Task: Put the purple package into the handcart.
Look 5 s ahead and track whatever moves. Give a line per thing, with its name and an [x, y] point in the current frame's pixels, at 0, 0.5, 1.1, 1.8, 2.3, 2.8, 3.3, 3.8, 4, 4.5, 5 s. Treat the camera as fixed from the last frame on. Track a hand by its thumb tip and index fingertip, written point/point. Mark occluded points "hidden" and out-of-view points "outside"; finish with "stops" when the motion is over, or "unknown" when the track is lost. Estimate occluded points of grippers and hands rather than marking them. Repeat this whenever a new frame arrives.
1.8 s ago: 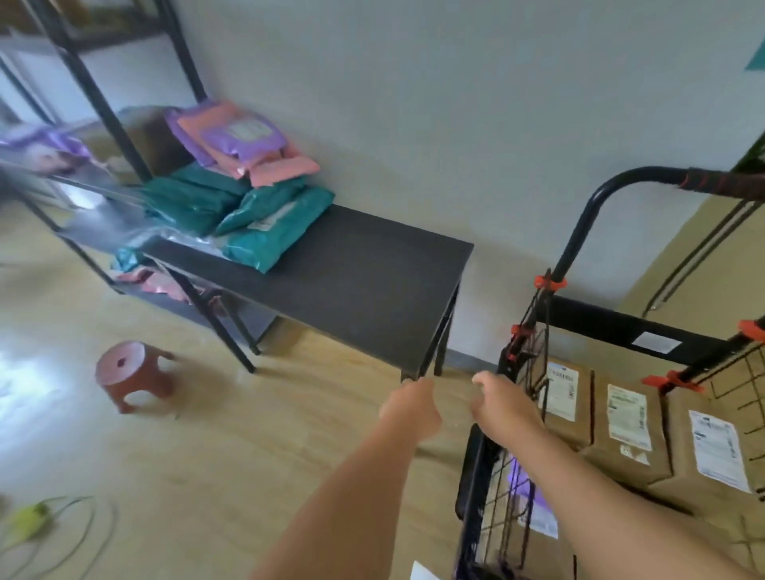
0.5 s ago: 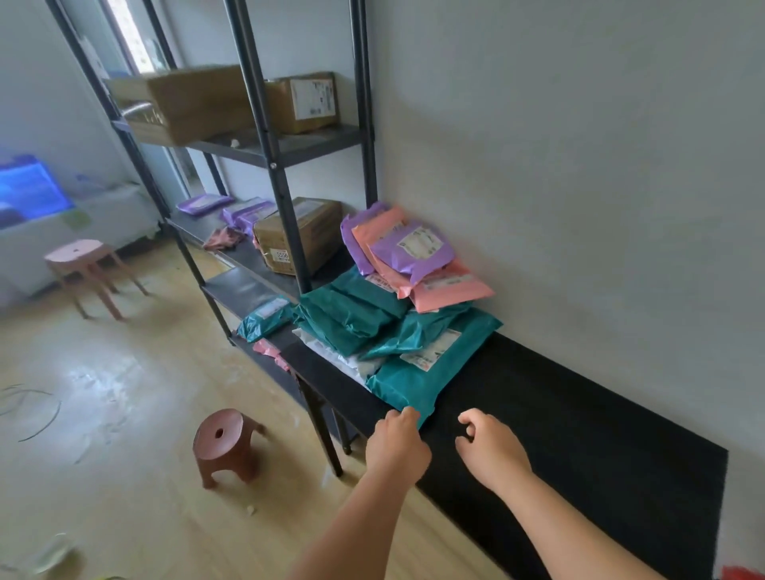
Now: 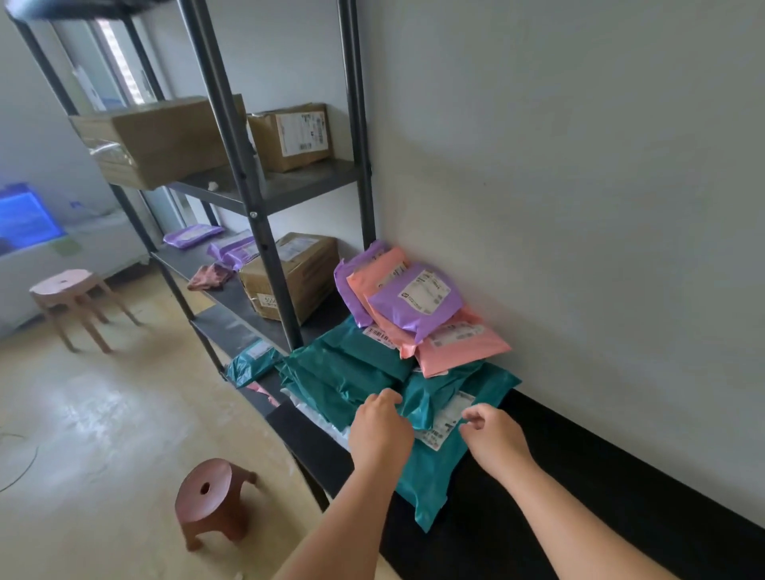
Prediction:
purple package with white label: [417, 299] [417, 299] [418, 297] [457, 309] [572, 420] outside outside hidden hidden hidden hidden
left hand: [392, 412]/[396, 386] [387, 306]/[393, 291] [393, 295]/[395, 282] [423, 275]/[415, 277] [573, 409]/[554, 405] outside outside unknown
right hand: [464, 423]/[460, 412] [451, 335]/[447, 330] [421, 310]/[427, 314] [463, 325]/[466, 317] [580, 459]/[594, 431] outside outside unknown

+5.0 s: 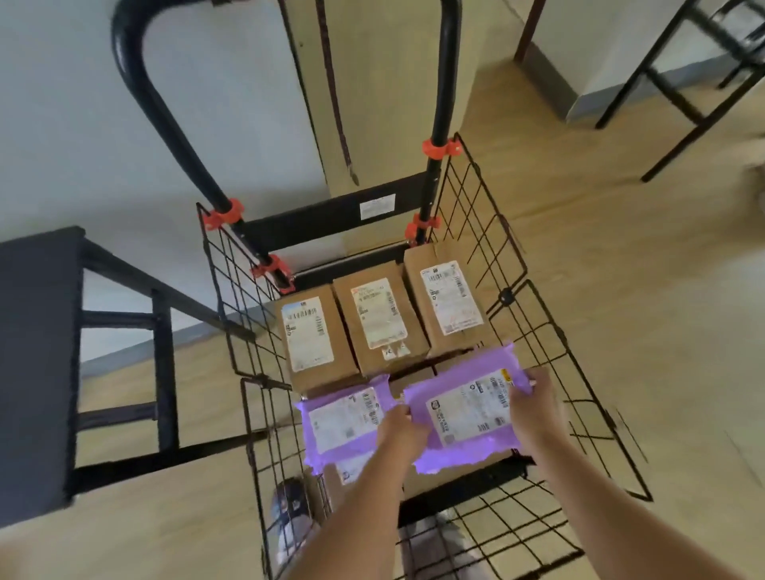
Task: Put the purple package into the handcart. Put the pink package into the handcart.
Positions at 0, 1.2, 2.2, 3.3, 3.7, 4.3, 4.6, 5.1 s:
purple package with white label: [469, 408] [443, 396] [454, 380] stops
left hand: [420, 429]/[421, 422] [405, 422]/[403, 404] outside outside outside outside outside outside
right hand: [523, 388]/[518, 381] [457, 380]/[453, 371] [164, 570]/[158, 563] outside outside outside outside outside

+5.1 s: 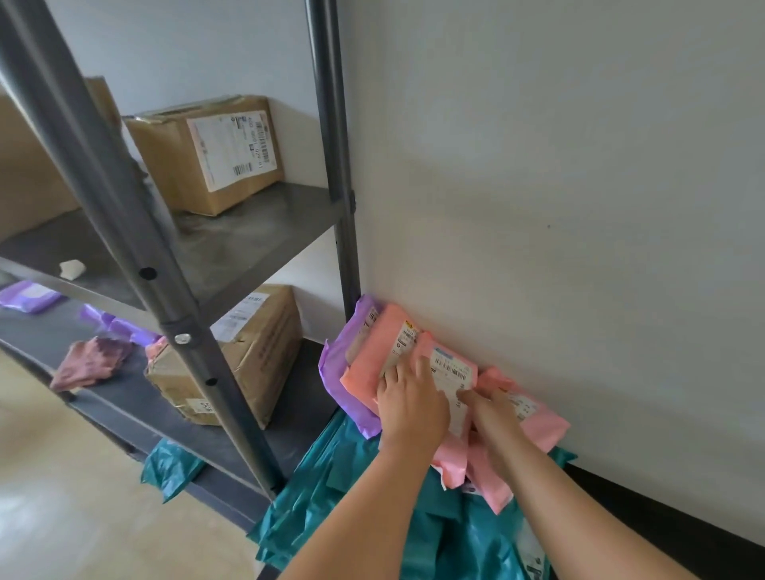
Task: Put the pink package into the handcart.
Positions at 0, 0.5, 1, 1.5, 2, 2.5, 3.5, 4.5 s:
pink package with blue-marked label: [440, 397] [449, 403] [588, 474] outside hidden hidden hidden outside
left hand: [433, 389]/[419, 356] [430, 371]/[422, 350] [560, 411]/[547, 390] outside unknown
right hand: [455, 400]/[454, 389] [460, 370]/[455, 370] [591, 439]/[587, 439] outside unknown

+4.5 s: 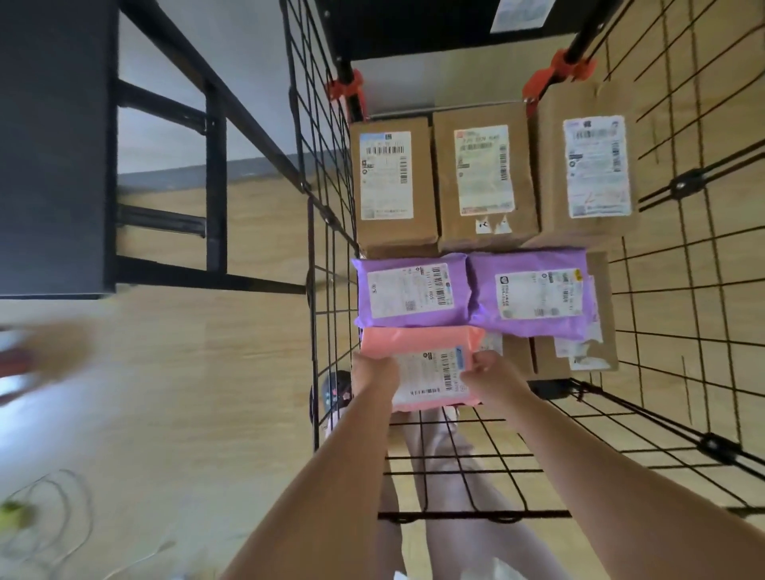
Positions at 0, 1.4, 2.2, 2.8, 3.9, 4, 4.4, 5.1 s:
left hand: [383, 369]/[379, 360] [156, 425]/[155, 358] outside outside outside outside outside outside
right hand: [470, 376]/[464, 364] [254, 370]/[252, 355] outside outside outside outside outside outside

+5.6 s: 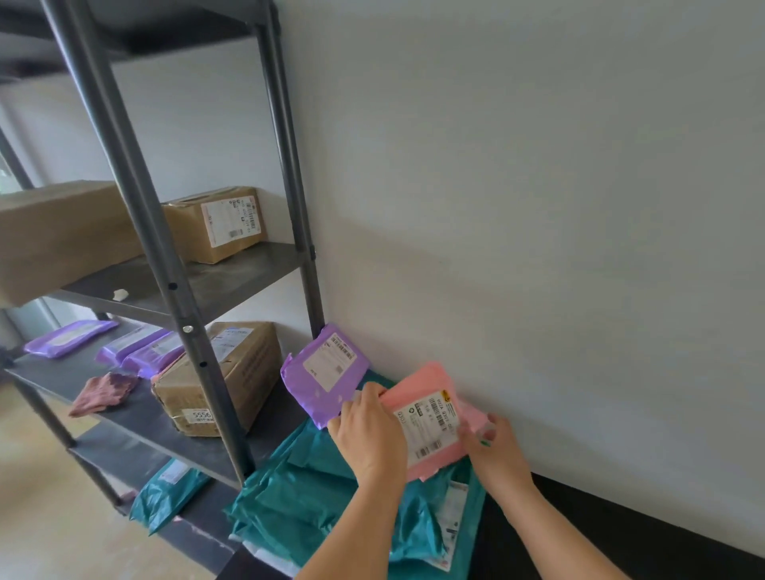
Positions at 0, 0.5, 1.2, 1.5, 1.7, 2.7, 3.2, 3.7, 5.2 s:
salmon-pink package with yellow-marked label: [421, 425] [535, 561] outside outside outside hidden hidden hidden hidden
left hand: [370, 406]/[385, 397] [471, 504]/[493, 505] outside outside outside unknown
right hand: [459, 423]/[483, 410] [560, 516]/[562, 523] outside outside outside unknown

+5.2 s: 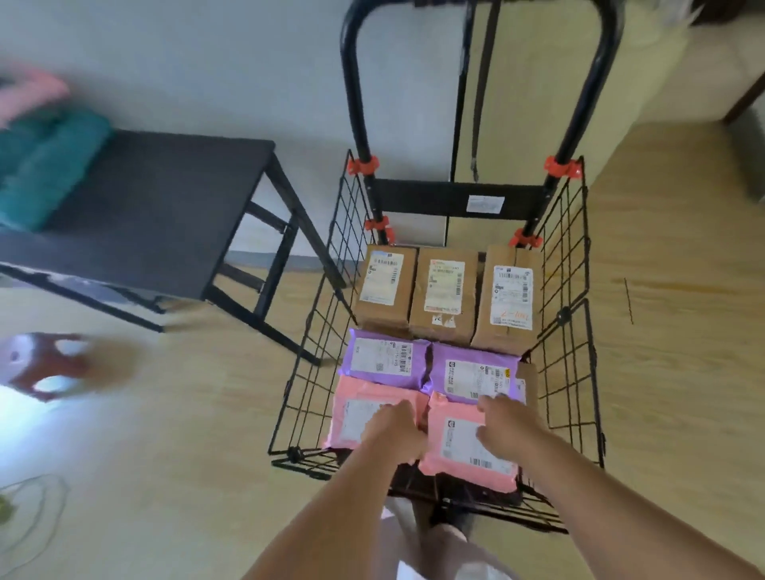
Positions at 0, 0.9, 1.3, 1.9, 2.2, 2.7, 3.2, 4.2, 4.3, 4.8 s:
left hand: [415, 435]/[413, 418] [136, 487]/[148, 447] [25, 525]/[46, 485] outside outside outside outside outside outside outside
right hand: [483, 424]/[480, 399] [205, 431]/[212, 429] [85, 463]/[103, 462] [19, 390]/[37, 386] [7, 312]/[20, 314] outside outside outside/[16, 107] outside/[18, 109] outside/[14, 105]

